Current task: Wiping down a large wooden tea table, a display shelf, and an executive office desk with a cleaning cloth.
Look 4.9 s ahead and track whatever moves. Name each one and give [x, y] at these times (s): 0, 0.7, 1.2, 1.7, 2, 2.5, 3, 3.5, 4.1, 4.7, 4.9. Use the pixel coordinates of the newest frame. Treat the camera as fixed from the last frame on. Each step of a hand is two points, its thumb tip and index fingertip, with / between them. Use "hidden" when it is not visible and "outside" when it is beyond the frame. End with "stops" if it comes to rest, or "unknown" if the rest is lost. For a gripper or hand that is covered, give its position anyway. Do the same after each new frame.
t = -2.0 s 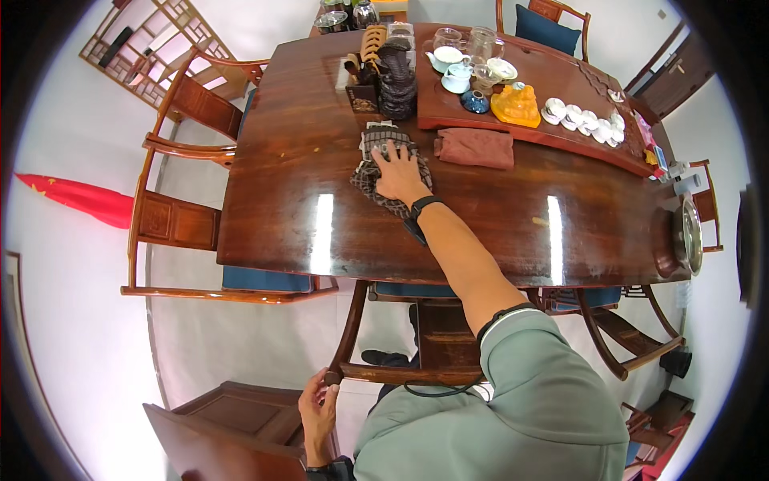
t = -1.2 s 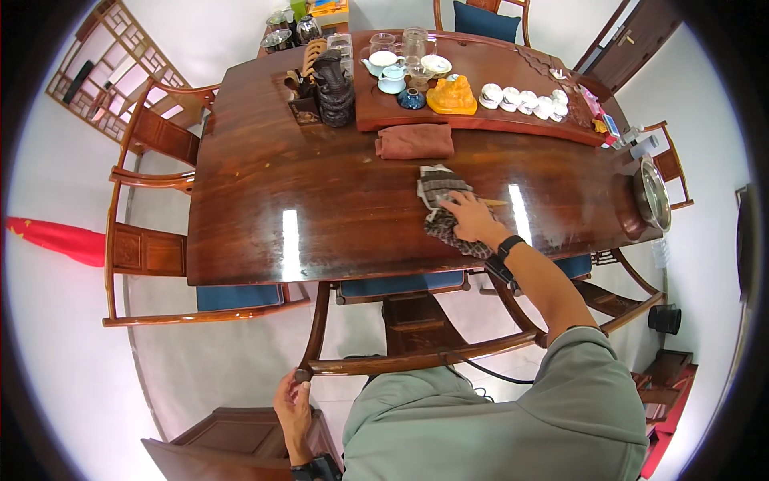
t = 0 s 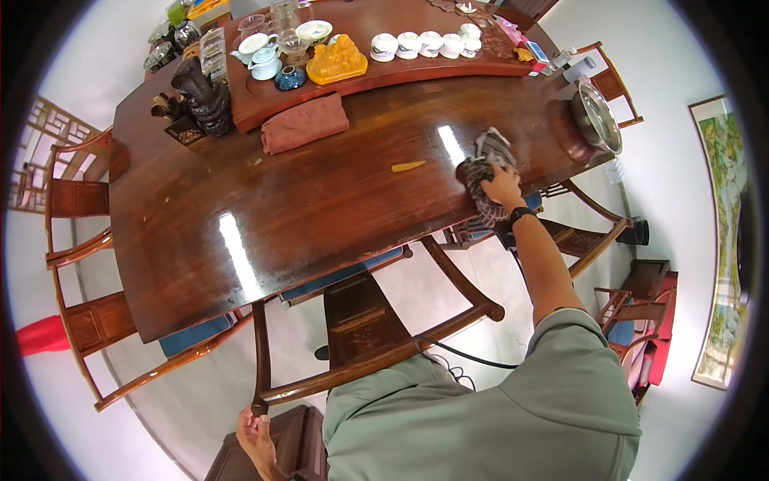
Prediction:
brown checkered cleaning cloth: [487, 174] [385, 120] [421, 168] [409, 247] [309, 361] [253, 438] [135, 363] [151, 318] [191, 265] [189, 274] [156, 305]
left hand: [263, 415]/[254, 404] [265, 419]/[256, 409] [266, 414]/[256, 403] [284, 415]/[271, 403] [290, 436]/[286, 429] [293, 456]/[291, 451] [294, 462]/[294, 457] [258, 457]/[260, 454] [172, 419]/[174, 416] [103, 410]/[99, 407] [105, 400]/[103, 396]
right hand: [482, 185]/[486, 161] [381, 130]/[378, 109] [435, 193]/[417, 170] [403, 242]/[389, 228] [320, 362]/[285, 337] [249, 435]/[224, 428] [124, 364]/[110, 350] [161, 328]/[144, 318] [214, 279]/[195, 260] [202, 310]/[193, 284] [177, 335]/[160, 317]

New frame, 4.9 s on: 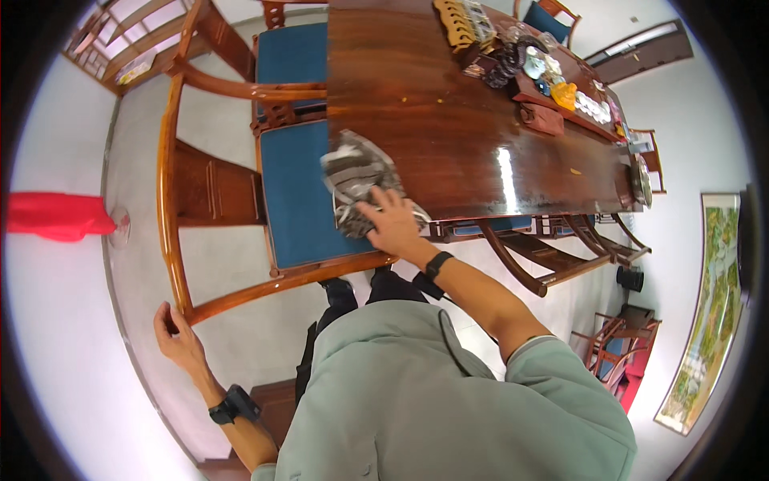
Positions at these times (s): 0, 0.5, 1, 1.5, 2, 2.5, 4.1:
brown checkered cleaning cloth: [363, 186] [410, 160] [520, 178] [492, 131] [422, 91] [371, 53] [174, 320]
left hand: [171, 309]/[164, 303] [168, 304]/[160, 304] [171, 306]/[156, 306] [172, 313]/[155, 315] [179, 325]/[159, 324] [188, 327]/[167, 324] [140, 334]/[157, 304]
right hand: [375, 228]/[365, 201] [430, 196]/[421, 171] [511, 181]/[519, 169] [487, 137]/[491, 123] [440, 118]/[428, 102] [393, 66]/[379, 47] [220, 341]/[176, 328]

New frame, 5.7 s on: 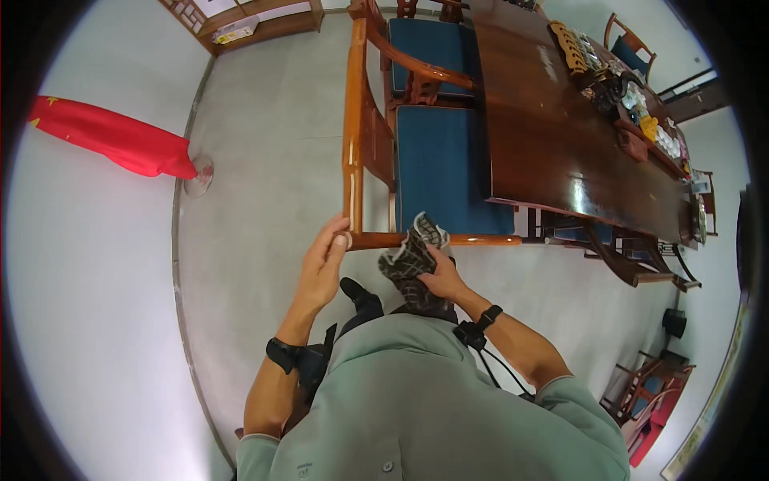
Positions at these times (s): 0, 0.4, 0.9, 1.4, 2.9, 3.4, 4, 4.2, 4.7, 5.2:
brown checkered cleaning cloth: [415, 259] [407, 261] [396, 251] [301, 220] [364, 88] [359, 61] [356, 124] [352, 111] [355, 91] [438, 44]
left hand: [336, 237]/[340, 219] [343, 250]/[354, 235] [301, 222]/[308, 225] [262, 161]/[267, 167] [368, 2]/[373, 2] [372, 27]/[374, 29] [376, 22]/[380, 26] [373, 18]/[380, 21] [273, 56]/[269, 73] [336, 53]/[361, 73]
right hand: [427, 275]/[434, 244] [421, 266]/[417, 227] [399, 261]/[422, 227] [289, 240]/[342, 217] [354, 99]/[390, 90] [354, 70]/[377, 61] [344, 130]/[372, 124] [342, 113]/[376, 112] [342, 94]/[377, 92] [429, 49]/[458, 47]

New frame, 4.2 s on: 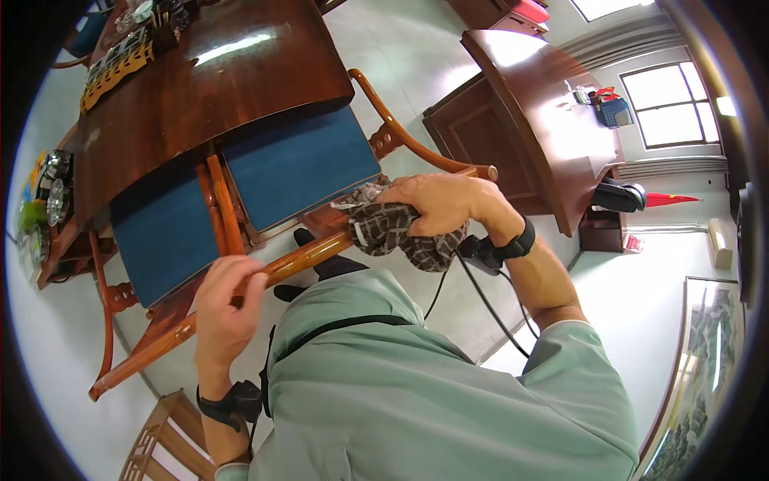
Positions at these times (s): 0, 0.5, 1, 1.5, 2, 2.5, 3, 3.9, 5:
brown checkered cleaning cloth: [399, 226] [369, 240] [276, 175] [218, 132] [273, 155] [321, 234] [350, 210] [328, 215] [251, 288]
left hand: [262, 278]/[261, 267] [400, 337]/[425, 319] [376, 267]/[364, 237] [364, 210]/[369, 219] [258, 262]/[250, 255] [229, 292]/[230, 290] [228, 305]/[228, 297] [229, 312]/[227, 303] [185, 320]/[180, 317]
right hand: [415, 229]/[380, 208] [387, 245]/[352, 221] [299, 177]/[272, 149] [235, 125]/[221, 98] [289, 150]/[266, 128] [332, 236]/[318, 227] [360, 214]/[347, 206] [330, 215]/[324, 210] [239, 287]/[225, 283]

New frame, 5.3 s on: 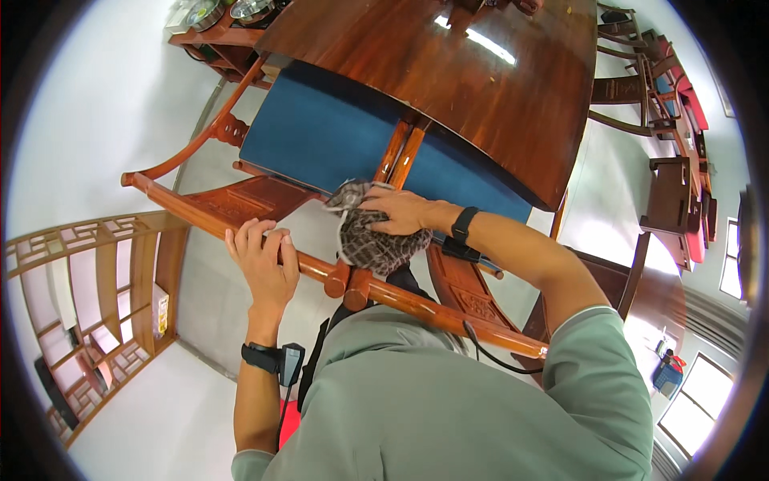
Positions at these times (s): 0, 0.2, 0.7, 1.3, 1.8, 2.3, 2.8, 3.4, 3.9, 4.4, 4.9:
brown checkered cleaning cloth: [376, 231] [395, 170] [391, 180] [383, 250] [389, 184] [416, 146] [437, 207] [476, 277] [480, 291] [459, 299] [301, 315]
left hand: [285, 237]/[286, 233] [285, 243]/[286, 238] [286, 239]/[286, 233] [295, 227]/[293, 221] [321, 247]/[321, 238] [477, 330]/[474, 321] [500, 349]/[500, 340] [527, 368]/[520, 359] [528, 372]/[521, 360] [521, 378]/[505, 378] [438, 395]/[439, 385]
right hand: [371, 229]/[359, 212] [399, 177]/[387, 159] [395, 188]/[380, 169] [389, 263]/[365, 241] [410, 191]/[395, 158] [442, 136]/[443, 102] [466, 206]/[471, 160] [502, 278]/[509, 238] [518, 293]/[522, 248] [493, 301]/[496, 253] [322, 322]/[310, 283]

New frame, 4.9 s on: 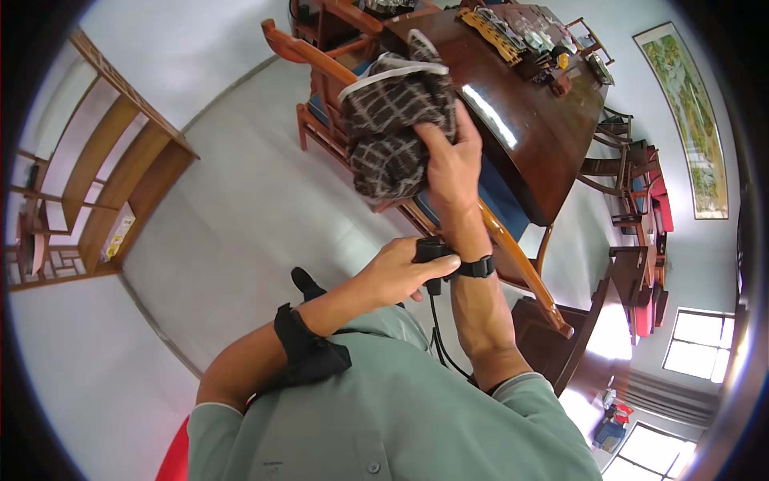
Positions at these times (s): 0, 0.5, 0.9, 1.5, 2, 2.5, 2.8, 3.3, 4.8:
brown checkered cleaning cloth: [396, 120] [269, 84] [350, 33] [331, 51] [286, 65] [307, 76] [402, 150] [345, 112] [344, 171]
left hand: [457, 260]/[448, 272] [316, 206]/[317, 212] [241, 122]/[246, 128] [242, 52]/[245, 52] [262, 49]/[275, 54] [260, 42]/[267, 48] [268, 49]/[269, 56] [270, 60]/[270, 66] [247, 57]/[249, 58]
right hand: [415, 123]/[421, 97] [282, 73]/[290, 56] [361, 28]/[372, 18] [330, 56]/[343, 42] [256, 80]/[262, 64] [282, 102]/[287, 79] [376, 174]/[390, 148] [339, 124]/[342, 111] [338, 166]/[344, 170]

